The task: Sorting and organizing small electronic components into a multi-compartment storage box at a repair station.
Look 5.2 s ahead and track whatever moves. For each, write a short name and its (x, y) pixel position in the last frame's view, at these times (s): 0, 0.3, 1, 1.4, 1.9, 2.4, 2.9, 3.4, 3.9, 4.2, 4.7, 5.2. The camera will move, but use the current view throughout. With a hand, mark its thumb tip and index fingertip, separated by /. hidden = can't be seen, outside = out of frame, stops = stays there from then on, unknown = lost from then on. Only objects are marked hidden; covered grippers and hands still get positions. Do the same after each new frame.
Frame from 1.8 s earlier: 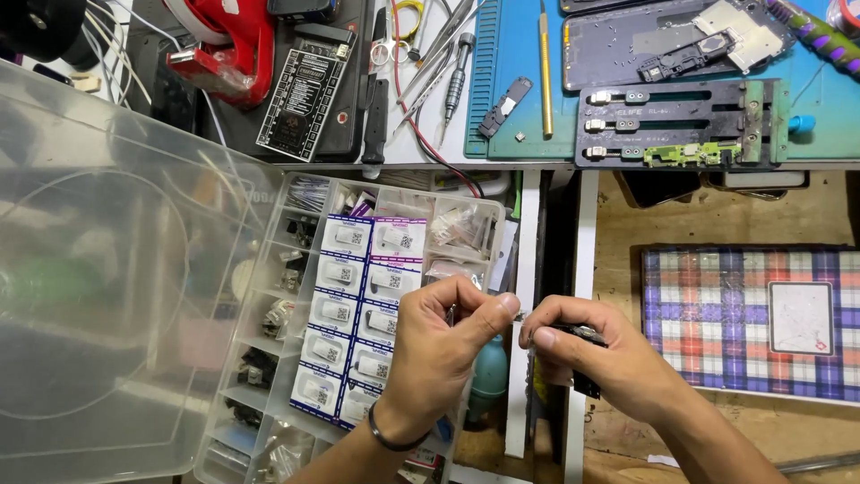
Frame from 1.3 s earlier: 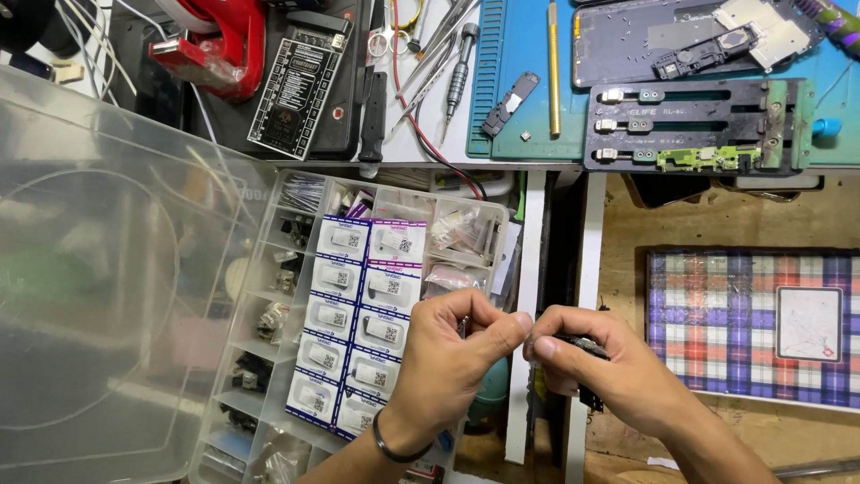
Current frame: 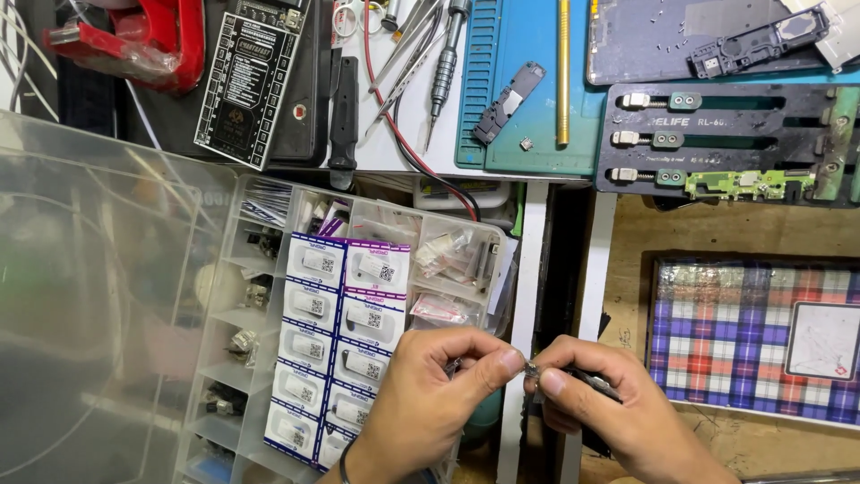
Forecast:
left hand: (521, 354)/(519, 376) (518, 355)/(520, 374) (522, 359)/(520, 383) (524, 363)/(527, 376) (522, 361)/(527, 374) (519, 355)/(526, 372) (518, 351)/(526, 363) (517, 350)/(525, 363) (518, 351)/(526, 367) (517, 350)/(521, 365) (518, 350)/(522, 367) (520, 352)/(529, 360)

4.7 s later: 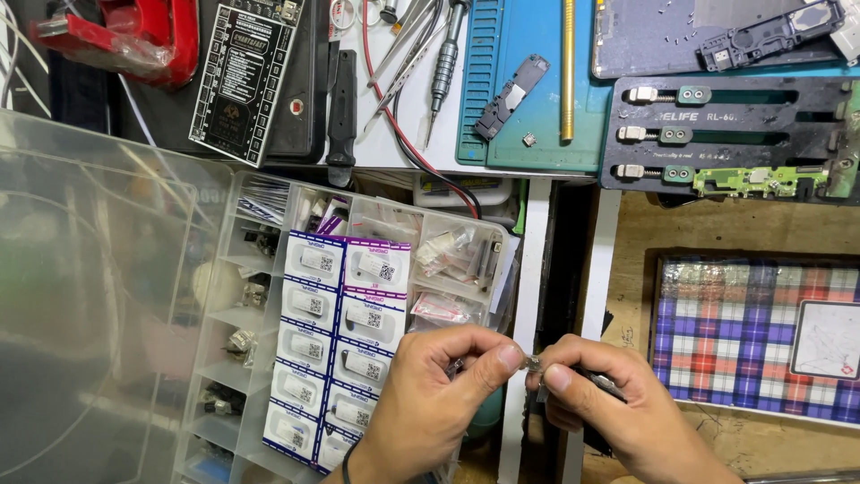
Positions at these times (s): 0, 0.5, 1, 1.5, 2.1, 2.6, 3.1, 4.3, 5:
left hand: (520, 351)/(524, 368) (521, 353)/(531, 361) (522, 350)/(530, 359) (522, 348)/(528, 356) (519, 356)/(521, 368) (525, 364)/(529, 364) (522, 357)/(528, 360) (519, 354)/(530, 350) (518, 355)/(527, 358)
right hand: (548, 370)/(536, 396) (547, 372)/(526, 387) (548, 367)/(526, 380) (547, 362)/(530, 379) (545, 369)/(529, 379) (550, 364)/(533, 377) (553, 364)/(537, 382) (549, 364)/(531, 377) (554, 363)/(540, 383)

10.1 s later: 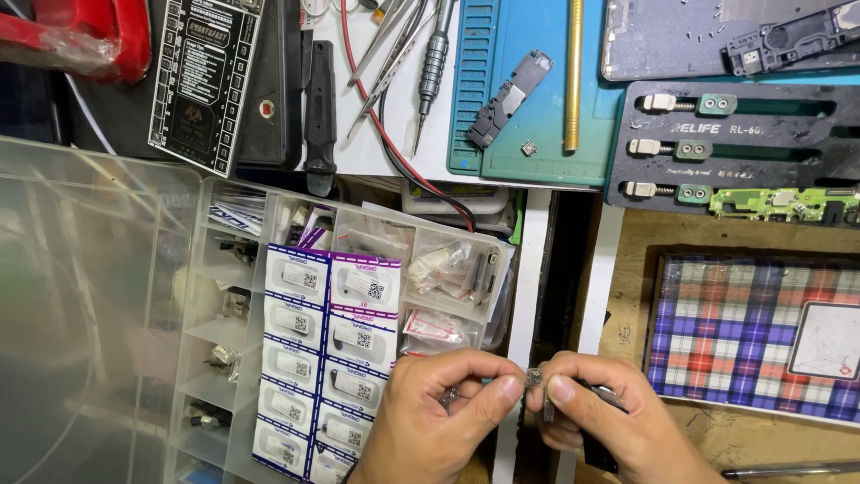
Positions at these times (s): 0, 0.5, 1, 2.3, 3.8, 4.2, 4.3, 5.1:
small silver charging port connector: (533, 378) (533, 379) (534, 378) (529, 385) (552, 423) (542, 404) (538, 398) (544, 387)
black tweezers: (606, 395) (606, 395) (607, 394) (591, 400) (607, 446) (604, 435) (602, 434) (618, 413)
left hand: (516, 384)/(522, 389) (518, 384)/(523, 389) (519, 386)/(524, 395) (521, 392)/(526, 387) (555, 450)/(547, 390) (549, 423)/(533, 421) (531, 388)/(518, 400) (533, 385)/(527, 405)
right hand: (553, 381)/(533, 411) (552, 382)/(535, 413) (552, 381)/(535, 414) (535, 383)/(525, 409) (550, 441)/(529, 441) (543, 428)/(532, 439) (543, 430)/(537, 443) (556, 397)/(549, 423)

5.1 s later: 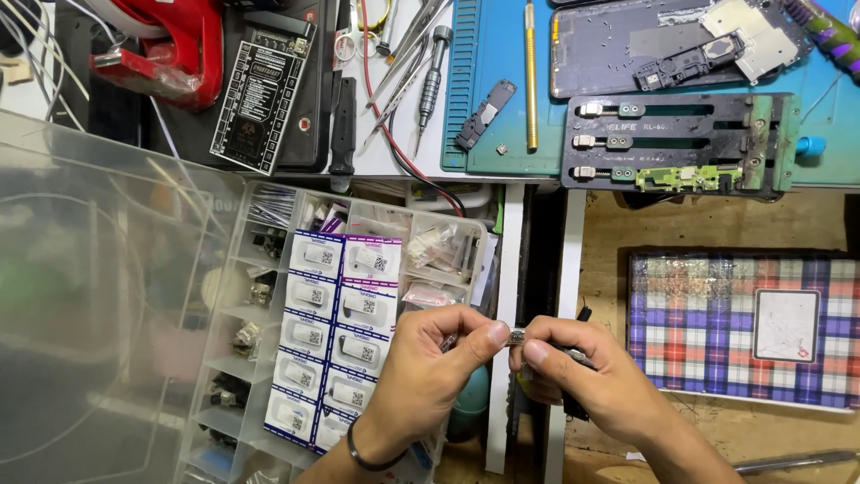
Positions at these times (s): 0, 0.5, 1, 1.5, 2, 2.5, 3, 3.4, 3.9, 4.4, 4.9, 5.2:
small silver charging port connector: (516, 336) (515, 337) (518, 339) (529, 315) (536, 306) (542, 306) (541, 307) (541, 304) (535, 303) (530, 308) (533, 320) (528, 329)
black tweezers: (578, 358) (576, 355) (576, 358) (586, 338) (589, 329) (594, 330) (595, 330) (594, 328) (591, 328) (589, 331) (591, 340) (587, 345)
left hand: (505, 328)/(502, 350) (501, 326)/(503, 351) (507, 331)/(505, 360) (453, 305)/(465, 341) (508, 156)/(488, 146) (484, 151)/(480, 163) (497, 148)/(491, 152) (502, 154)/(500, 155) (498, 151)/(505, 134) (498, 156)/(496, 149) (502, 321)/(492, 308) (501, 317)/(495, 291)
right hand: (526, 345)/(523, 375) (525, 345)/(524, 376) (525, 346)/(521, 379) (538, 324)/(530, 355) (540, 317)/(533, 346) (544, 316)/(540, 341) (544, 316)/(543, 342) (543, 314)/(539, 339) (539, 314)/(533, 344) (539, 316)/(532, 345) (546, 328)/(535, 353) (540, 328)/(534, 360)

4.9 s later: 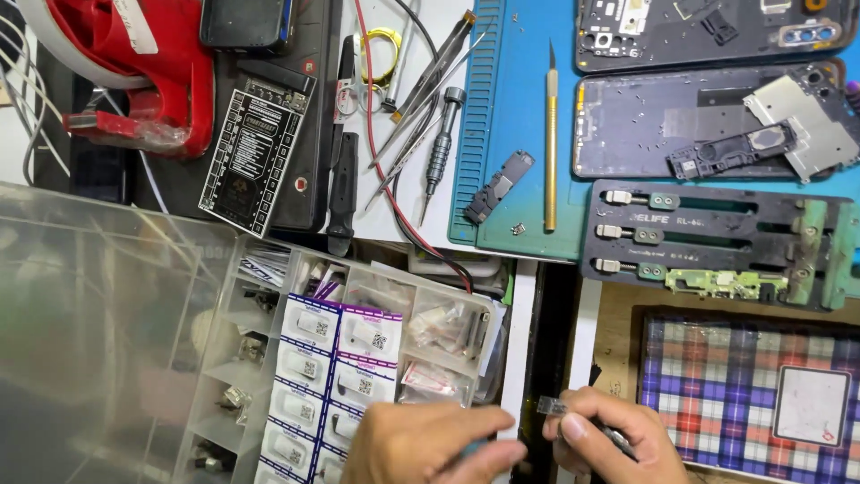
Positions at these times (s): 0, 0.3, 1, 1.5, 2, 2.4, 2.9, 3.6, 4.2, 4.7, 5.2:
small silver charging port connector: (550, 405) (545, 415) (539, 431) (538, 429) (538, 428) stops
black tweezers: (614, 437) (609, 443) (600, 453) (601, 454) (602, 452) stops
left hand: (524, 447)/(511, 426) (521, 435)/(515, 402) (525, 438)/(526, 420) (526, 438)/(526, 419) (525, 437)/(525, 416) (522, 434)/(526, 413) (520, 433)/(526, 415) (523, 433)/(522, 410) (522, 430)/(522, 410) stops
right hand: (564, 418)/(551, 442) (558, 419)/(550, 451) (548, 435)/(537, 464) (549, 436)/(539, 465) (551, 433)/(537, 465) (552, 435)/(539, 464) (552, 434)/(536, 460) (551, 433)/(536, 460) (551, 429)/(534, 458) stops

